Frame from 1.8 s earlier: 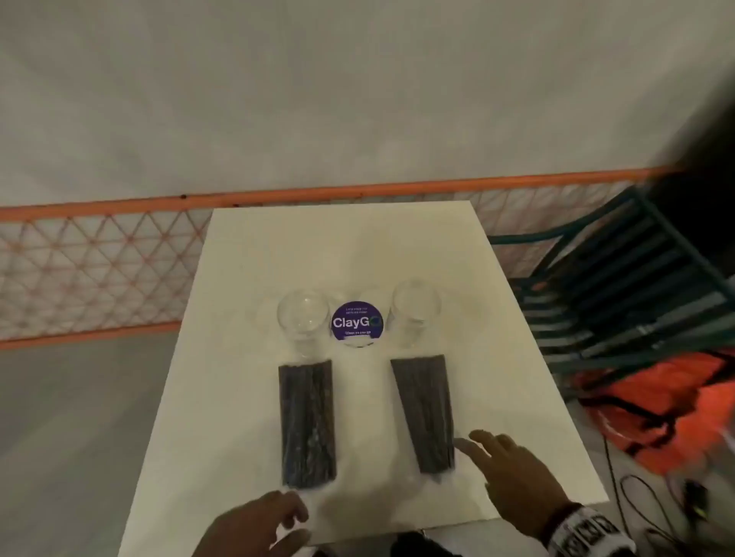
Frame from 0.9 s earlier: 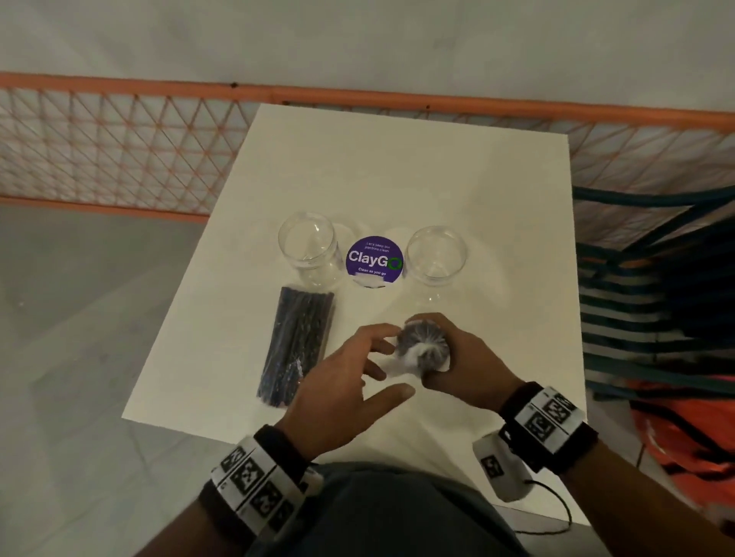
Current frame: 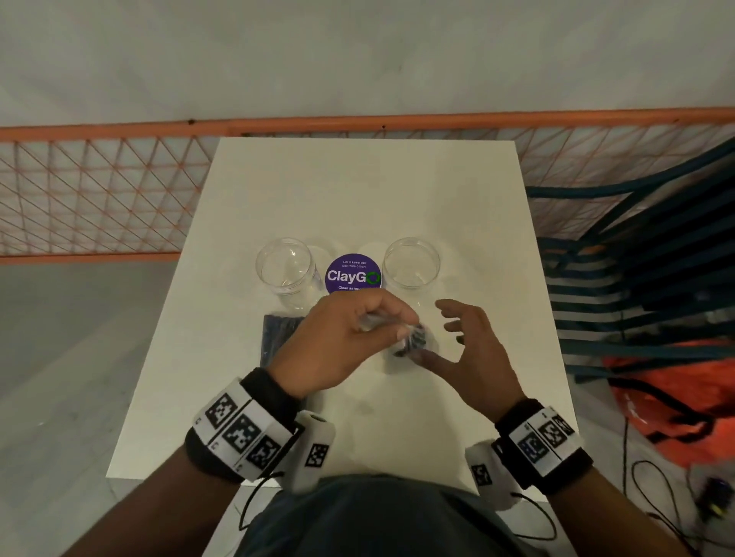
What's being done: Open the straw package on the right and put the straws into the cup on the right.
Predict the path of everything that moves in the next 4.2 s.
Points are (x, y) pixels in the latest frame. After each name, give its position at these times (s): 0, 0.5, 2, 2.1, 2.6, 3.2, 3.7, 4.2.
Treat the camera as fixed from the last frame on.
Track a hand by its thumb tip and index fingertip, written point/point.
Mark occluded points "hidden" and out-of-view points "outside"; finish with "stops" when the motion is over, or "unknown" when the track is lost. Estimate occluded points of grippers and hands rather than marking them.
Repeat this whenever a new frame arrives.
bundle of thin black straws: (411, 341) (428, 322) (426, 351) (425, 346) (420, 346) (414, 346) (408, 349) (414, 341)
clear plastic straw bag: (402, 338) (406, 319) (424, 326) (428, 324) (405, 338) (401, 340) (405, 356) (412, 356)
left hand: (404, 327)/(414, 317) (404, 296)/(407, 284) (443, 280)/(424, 263) (454, 274)/(427, 252) (416, 375)/(400, 327) (420, 381)/(400, 343) (406, 362)/(399, 348) (417, 365)/(406, 313)
right hand: (413, 358)/(436, 305) (453, 340)/(472, 292) (406, 353)/(427, 329) (402, 357)/(421, 331) (393, 368)/(414, 324) (395, 366)/(408, 333) (392, 388)/(408, 330) (407, 370)/(417, 342)

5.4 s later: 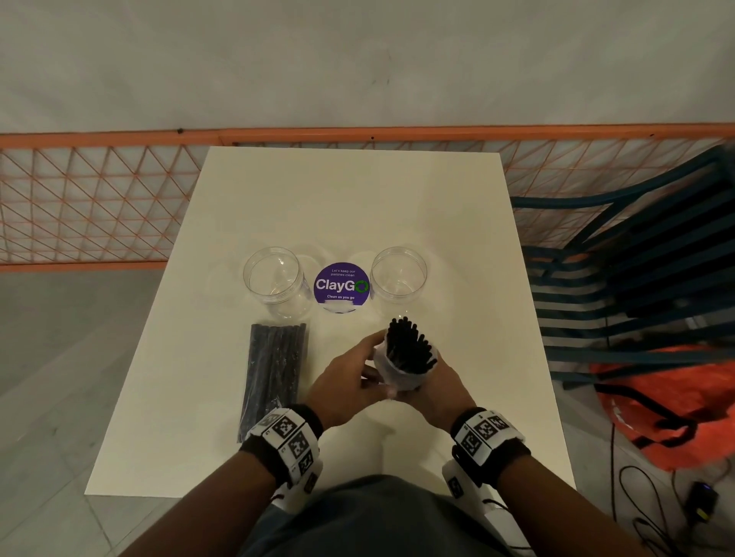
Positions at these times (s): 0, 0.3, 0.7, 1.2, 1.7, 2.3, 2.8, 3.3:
bundle of thin black straws: (408, 348) (403, 358) (396, 362) (366, 348) (384, 336) (390, 311) (431, 213) (432, 225)
clear plastic straw bag: (402, 372) (398, 382) (396, 388) (367, 366) (383, 354) (390, 330) (444, 193) (445, 208)
left hand: (393, 390)/(389, 337) (395, 381)/(386, 342) (396, 392)/(390, 363) (388, 347)/(387, 339) (378, 293)/(379, 300) (383, 264)/(381, 278) (376, 228)/(376, 219) (397, 267)/(395, 234)
right hand: (382, 394)/(401, 357) (391, 398)/(409, 356) (387, 390)/(397, 366) (378, 400)/(375, 356) (373, 357)/(363, 306) (381, 293)/(375, 270) (402, 225)/(411, 216) (398, 236)/(410, 224)

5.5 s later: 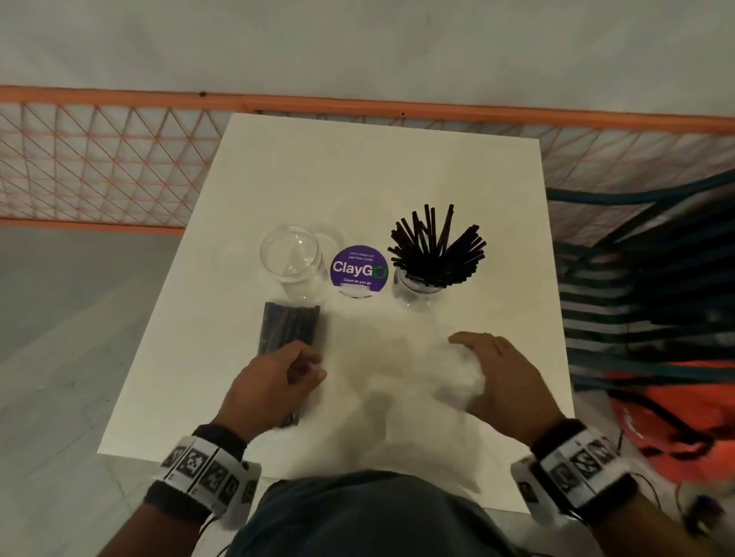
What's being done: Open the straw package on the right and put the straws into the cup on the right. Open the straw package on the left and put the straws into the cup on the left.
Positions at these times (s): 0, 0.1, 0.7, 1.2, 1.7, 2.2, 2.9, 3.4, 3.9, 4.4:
bundle of thick black straws: (287, 339) (287, 339) (287, 339) (274, 362) (258, 368) (228, 367) (197, 335) (157, 361) (123, 368) (176, 362)
clear plastic straw bag: (425, 373) (408, 391) (343, 416) stops
clear plastic straw bag: (287, 339) (287, 339) (287, 339) (274, 362) (258, 368) (228, 365) (206, 338) (178, 346) (147, 360) (194, 339)
left hand: (322, 373)/(318, 363) (320, 387)/(316, 378) (402, 396)/(402, 361) (307, 357)/(291, 353) (285, 372)/(261, 350) (249, 328)/(254, 325) (257, 348)/(237, 309) (260, 373)/(250, 288) (197, 329)/(197, 307) (286, 374)/(261, 291)
right hand: (435, 399)/(446, 345) (429, 408)/(436, 349) (422, 370)/(414, 328) (405, 361)/(392, 346) (303, 397)/(312, 363) (255, 372)/(294, 324) (293, 341)/(300, 328) (248, 315)/(250, 316) (249, 320)/(245, 320) (257, 296)/(252, 297)

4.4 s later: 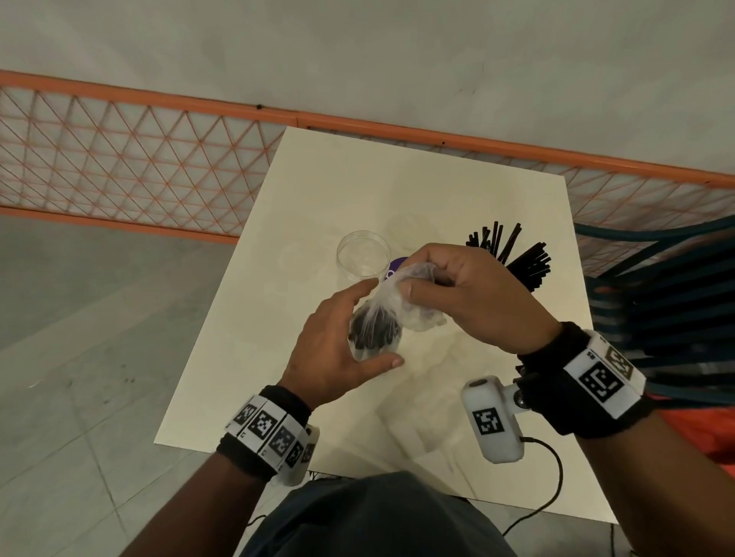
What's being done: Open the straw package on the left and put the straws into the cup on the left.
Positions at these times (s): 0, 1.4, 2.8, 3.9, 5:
bundle of thick black straws: (374, 327) (367, 343) (366, 331) (364, 335) (345, 326)
clear plastic straw bag: (393, 308) (366, 321) (367, 339) (364, 352) (349, 335)
left hand: (401, 360)/(373, 284) (382, 379)/(360, 330) (382, 371)/(366, 333) (376, 366)/(354, 306) (362, 318)/(362, 298)
right hand: (405, 282)/(398, 283) (361, 368)/(373, 319) (357, 364)/(368, 309) (367, 368)/(376, 336) (384, 311)/(376, 268)

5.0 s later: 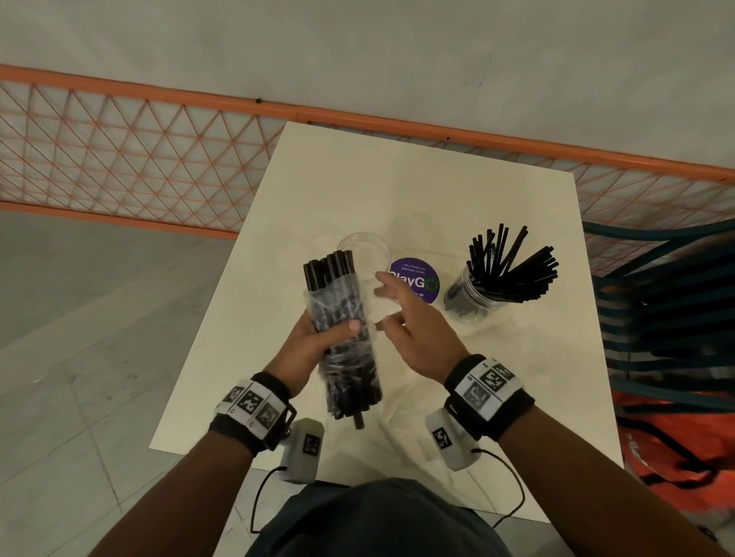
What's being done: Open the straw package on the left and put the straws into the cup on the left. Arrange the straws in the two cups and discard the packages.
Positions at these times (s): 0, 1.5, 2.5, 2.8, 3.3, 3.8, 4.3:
bundle of thick black straws: (342, 335) (393, 179) (385, 217) (375, 242) stops
clear plastic straw bag: (346, 345) (398, 160) (391, 196) (378, 184) (435, 173) (527, 228) (478, 362)
left hand: (360, 327)/(361, 305) (358, 163)/(368, 193) (360, 217)/(362, 230) (357, 220)/(356, 224) (363, 190)/(366, 190) (335, 259)/(332, 257) (379, 286)/(343, 227)
right hand: (382, 319)/(375, 274) (360, 219)/(371, 204) (348, 254)/(371, 230) (356, 246)/(390, 214) (414, 196)/(425, 190) (499, 240)/(482, 251) (452, 407)/(476, 433)

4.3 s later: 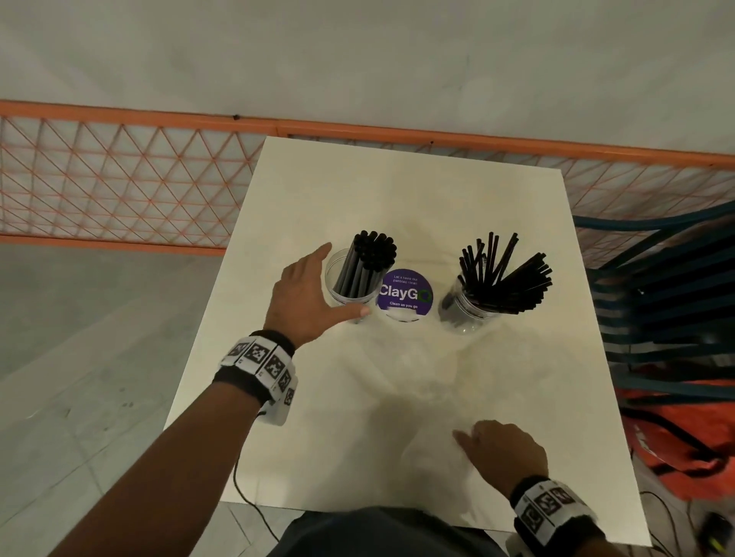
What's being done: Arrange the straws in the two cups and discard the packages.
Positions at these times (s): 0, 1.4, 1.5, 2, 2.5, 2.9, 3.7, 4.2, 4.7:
bundle of thin black straws: (497, 283) (497, 283) (497, 283) (497, 283) (497, 283) (509, 277) (514, 275) (518, 270) (524, 269)
single black straw: hidden hidden hidden hidden hidden hidden hidden (599, 234) (573, 252)
left hand: (367, 308)/(327, 247) (379, 271)/(369, 232) (378, 273)/(367, 232) (399, 276)/(348, 201) (477, 364)/(443, 294) (505, 314)/(473, 252) (520, 310)/(505, 257) (517, 307)/(501, 254) (524, 306)/(510, 250)
right hand: (453, 426)/(479, 451) (353, 255)/(377, 222) (352, 256)/(377, 221) (392, 239)/(403, 206) (571, 312)/(570, 268) (514, 319)/(529, 271) (524, 283)/(507, 265) (621, 218)/(607, 226) (532, 260)/(550, 230)

